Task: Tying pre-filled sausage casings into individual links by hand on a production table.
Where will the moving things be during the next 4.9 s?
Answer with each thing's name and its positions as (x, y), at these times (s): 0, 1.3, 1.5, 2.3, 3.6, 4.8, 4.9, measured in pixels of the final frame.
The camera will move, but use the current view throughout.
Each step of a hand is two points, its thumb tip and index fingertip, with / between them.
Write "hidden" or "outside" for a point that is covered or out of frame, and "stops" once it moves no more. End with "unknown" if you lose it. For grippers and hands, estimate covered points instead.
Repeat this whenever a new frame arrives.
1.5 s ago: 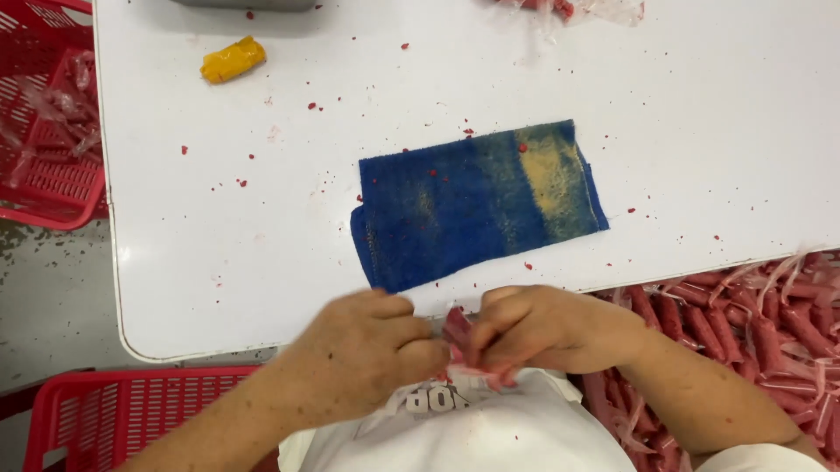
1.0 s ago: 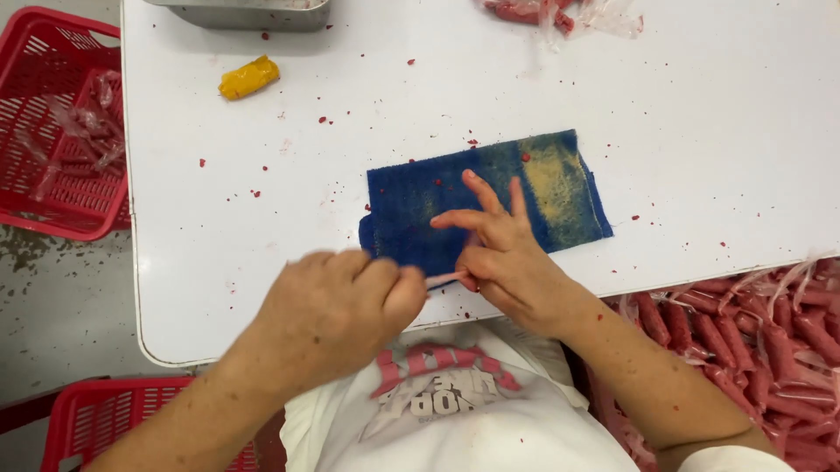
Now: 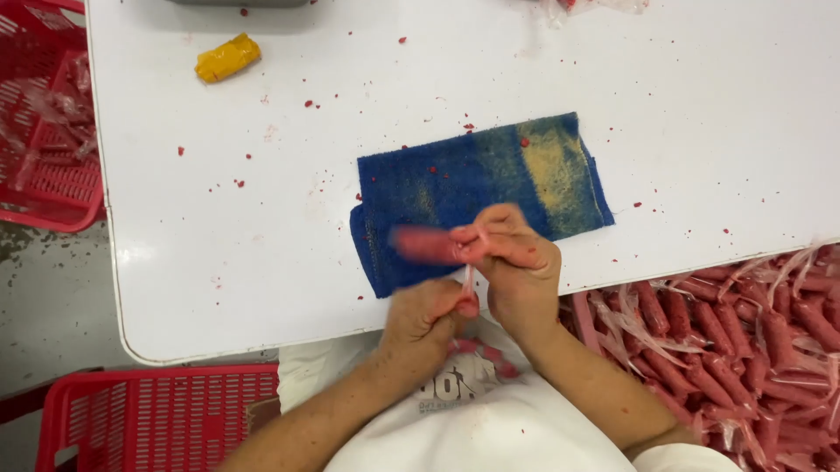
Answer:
red sausage in clear casing: (428, 244) (471, 226) (472, 229) hidden hidden hidden hidden
red sausage in clear casing: hidden hidden hidden hidden (535, 192) (467, 262) (484, 337)
left hand: (467, 306)/(475, 308) (467, 239)/(445, 220) (457, 221)/(446, 226) outside (593, 130)/(580, 177) (458, 340)/(470, 351) (472, 361)/(467, 369)
right hand: (466, 254)/(464, 259) (448, 233)/(478, 211) (451, 226)/(466, 216) (688, 341)/(693, 306) (535, 182)/(510, 198) (478, 326)/(466, 330) (522, 368)/(502, 379)

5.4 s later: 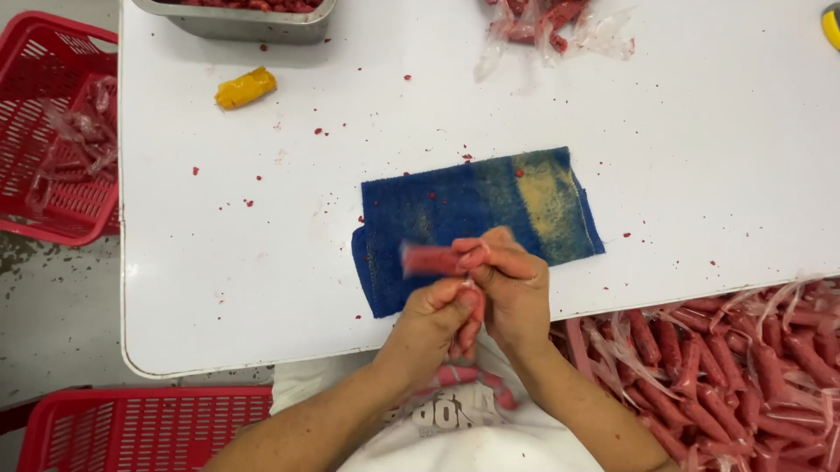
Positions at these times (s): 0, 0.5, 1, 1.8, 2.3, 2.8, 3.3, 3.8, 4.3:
red sausage in clear casing: (434, 260) (454, 278) (449, 265) (468, 265) (613, 329) hidden hidden hidden hidden
red sausage in clear casing: hidden hidden hidden hidden outside outside (587, 184) (548, 268) (477, 321)
left hand: (476, 293)/(474, 314) (472, 318)/(459, 264) (463, 299)/(438, 273) (399, 224)/(406, 242) (577, 172)/(558, 186) outside (513, 152)/(509, 158) (374, 259)/(377, 245) (439, 276)/(459, 277)
right hand: (471, 264)/(468, 261) (463, 288)/(454, 290) (443, 263)/(447, 250) (446, 255)/(437, 249) (592, 264)/(562, 287) (627, 279)/(624, 238) (526, 208)/(521, 172) (504, 257)/(494, 282) (460, 289)/(440, 286)

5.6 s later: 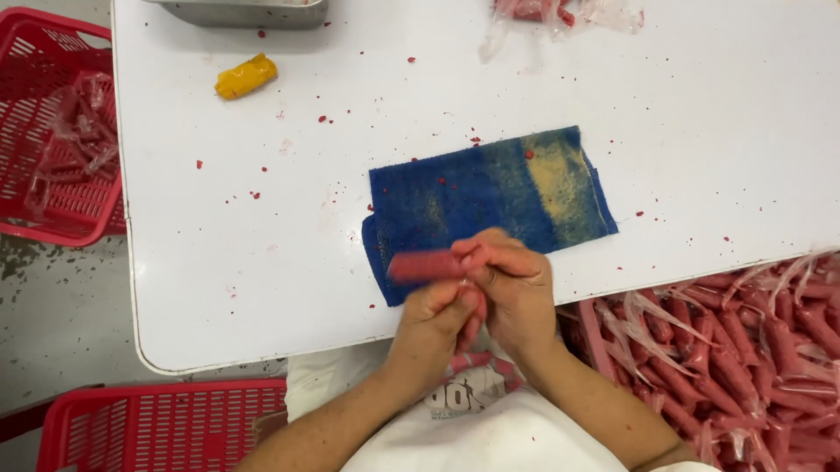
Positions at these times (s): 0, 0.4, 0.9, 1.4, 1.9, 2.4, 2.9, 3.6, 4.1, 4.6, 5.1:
red sausage in clear casing: (425, 266) (465, 258) (487, 251) (556, 216) hidden hidden hidden hidden hidden hidden hidden
red sausage in clear casing: hidden hidden hidden hidden outside (514, 193) (519, 266) (483, 373) (479, 270) (479, 236) (549, 263)
left hand: (474, 287)/(470, 313) (487, 294)/(465, 247) (487, 270)/(463, 250) (513, 231)/(520, 245) outside (511, 200)/(490, 168) (539, 284)/(528, 308) (471, 319)/(481, 329) (500, 295)/(481, 255) (498, 273)/(475, 236) (539, 175)/(522, 190)
right hand: (469, 266)/(467, 263) (472, 269)/(463, 280) (469, 265)/(467, 254) (489, 236)/(483, 205) (638, 330)/(644, 277) (593, 190)/(559, 176) (529, 276)/(485, 254) (521, 343)/(528, 353) (491, 272)/(482, 280) (480, 227)/(488, 212) (546, 242)/(522, 257)

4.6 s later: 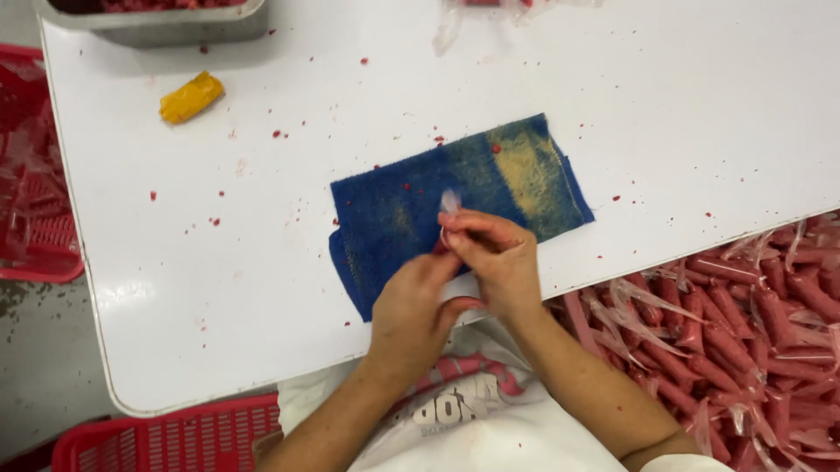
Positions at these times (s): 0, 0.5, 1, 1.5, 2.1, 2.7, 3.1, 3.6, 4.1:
red sausage in clear casing: (446, 249) (516, 274) hidden hidden hidden hidden hidden hidden hidden
red sausage in clear casing: hidden hidden outside (499, 129) (393, 244) (476, 278) (451, 279) (429, 297) (441, 290)
left hand: (467, 286)/(441, 250) (497, 183)/(484, 198) outside (493, 133)/(480, 122) (422, 315)/(452, 296) (492, 311)/(488, 323) (434, 356)/(442, 370) (469, 303)/(471, 342) (469, 329)/(443, 273)
right hand: (447, 238)/(454, 222) (508, 255)/(489, 269) (642, 286)/(642, 234) (567, 184)/(563, 137) (530, 259)/(512, 252) (491, 280)/(463, 288) (453, 347)/(432, 343) (474, 285)/(477, 284) (452, 292)/(443, 304)

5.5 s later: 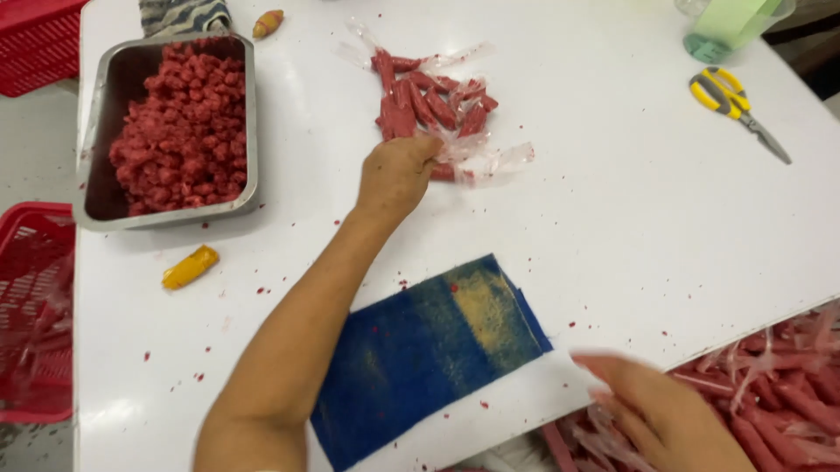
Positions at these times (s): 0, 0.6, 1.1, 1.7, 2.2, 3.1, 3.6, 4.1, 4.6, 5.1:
red sausage in clear casing: (404, 121) (441, 449) (409, 414) outside outside (404, 394) (408, 406) (410, 408) hidden hidden
red sausage in clear casing: (441, 172) (441, 172) (441, 172) (441, 172) (441, 172) (441, 172) (441, 172) (441, 172) (441, 172) (493, 303)
left hand: (419, 162)/(426, 163) (431, 350)/(447, 368) outside outside (368, 446)/(365, 454) (391, 403)/(379, 389) (400, 403)/(392, 356) (391, 398)/(406, 400) (528, 193)/(520, 145) (520, 224)/(531, 232)
right hand: (597, 392)/(576, 352) (457, 418)/(439, 419) (419, 415)/(406, 427) outside (399, 464)/(392, 471) (384, 400)/(410, 374) (393, 386)/(398, 370) (400, 401)/(391, 377) (665, 470)/(658, 415) (498, 282)/(475, 267)

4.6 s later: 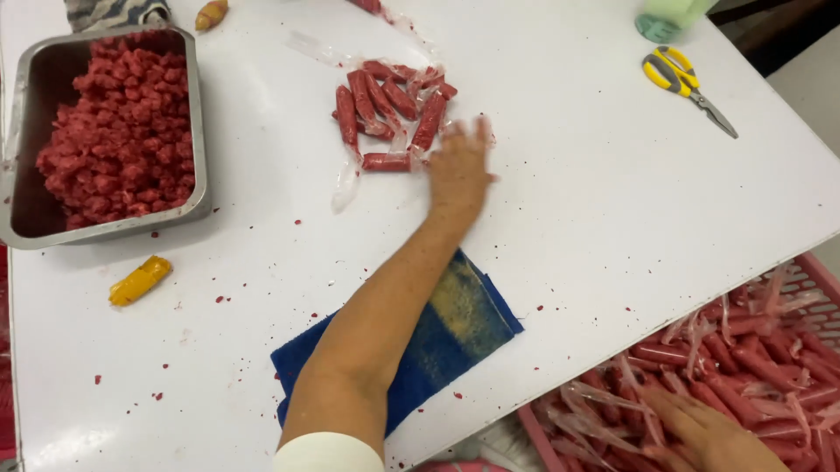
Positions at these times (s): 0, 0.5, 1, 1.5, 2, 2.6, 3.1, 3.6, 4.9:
red sausage in clear casing: (386, 163) (466, 292) (429, 313) (429, 358) (419, 444) (366, 376) (389, 400) (399, 397) (390, 381)
left hand: (495, 180)/(482, 133) (479, 210)/(491, 216) (415, 256)/(417, 292) outside/(323, 319) outside (379, 450)/(392, 457) (391, 458)/(369, 406) (396, 413)/(377, 391) (366, 353)/(383, 349)
right hand: (640, 436)/(631, 385) (466, 270)/(444, 256) (430, 332)/(431, 340) (399, 400)/(385, 422) outside (382, 420)/(382, 417) (380, 426)/(365, 428) (376, 432)/(375, 416) (376, 362)/(373, 364)

